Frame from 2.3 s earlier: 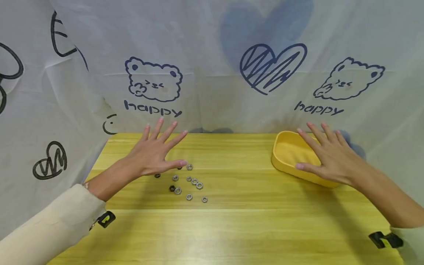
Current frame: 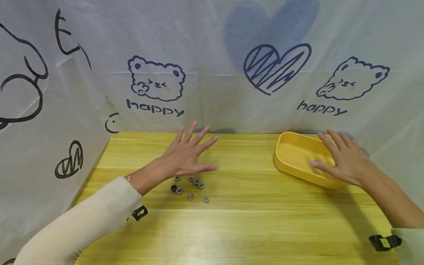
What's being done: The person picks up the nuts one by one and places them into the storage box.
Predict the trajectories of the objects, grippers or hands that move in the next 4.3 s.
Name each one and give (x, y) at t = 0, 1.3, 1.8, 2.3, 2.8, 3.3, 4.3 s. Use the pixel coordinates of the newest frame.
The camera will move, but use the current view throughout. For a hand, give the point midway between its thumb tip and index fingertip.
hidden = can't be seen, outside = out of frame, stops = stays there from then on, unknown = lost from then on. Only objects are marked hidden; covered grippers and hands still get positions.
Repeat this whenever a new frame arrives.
left hand: (215, 150) (224, 148) unknown
right hand: (309, 147) (320, 149) (323, 151) (325, 148) (329, 152) (331, 153) (335, 157)

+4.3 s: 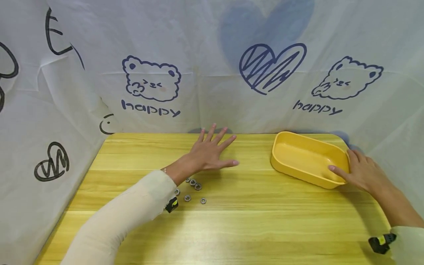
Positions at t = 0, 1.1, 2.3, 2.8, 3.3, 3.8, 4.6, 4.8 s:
left hand: (234, 147) (243, 149) unknown
right hand: (331, 156) (336, 164) (337, 161) (336, 161) (333, 167) stops

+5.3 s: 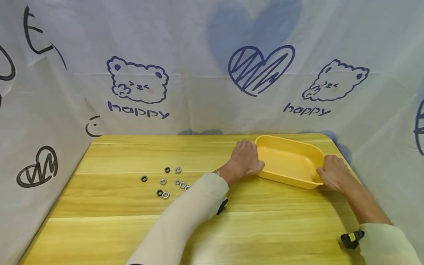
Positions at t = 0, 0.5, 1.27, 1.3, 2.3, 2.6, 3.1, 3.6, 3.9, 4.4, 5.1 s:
yellow plastic storage box: (290, 162) (282, 163) (271, 165) (271, 165) (262, 165) (259, 167) (254, 169) (251, 170) (248, 171) stops
left hand: (252, 156) (243, 158) (232, 163) (232, 164) (224, 167) (221, 169) (216, 172) (213, 174) (211, 176) stops
right hand: (316, 166) (307, 163) (297, 164) (296, 164) (288, 161) (286, 162) (280, 162) (277, 163) (276, 163) stops

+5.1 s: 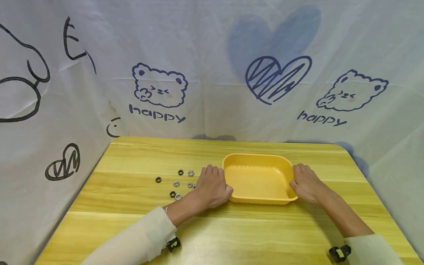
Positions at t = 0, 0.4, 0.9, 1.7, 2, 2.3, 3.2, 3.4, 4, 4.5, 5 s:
left hand: (220, 181) (219, 183) (217, 184) (217, 180) (216, 179) (215, 177) (210, 186) (209, 189) (206, 197) (206, 202) (206, 205)

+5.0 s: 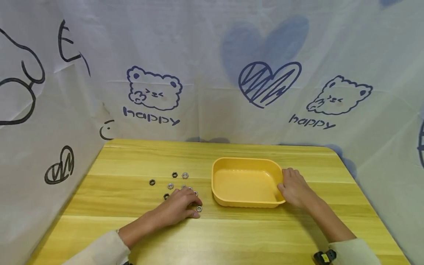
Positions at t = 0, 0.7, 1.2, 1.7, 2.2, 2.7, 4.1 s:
silver hex nut: (199, 209) (199, 209) (198, 210) (201, 210) (202, 209) (204, 209) (202, 198)
left hand: (201, 207) (199, 208) (199, 208) (201, 207) (202, 206) (204, 206) (203, 196)

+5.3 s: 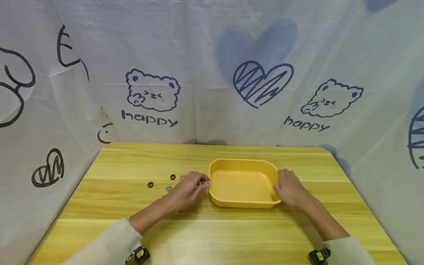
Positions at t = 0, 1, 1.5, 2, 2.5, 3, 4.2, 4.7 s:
silver hex nut: (207, 183) (219, 175) (226, 173) (231, 168) (237, 169) (237, 176) (240, 180) (240, 183)
left hand: (207, 181) (218, 174) (225, 172) (231, 168) (236, 168) (235, 174) (238, 178) (237, 182)

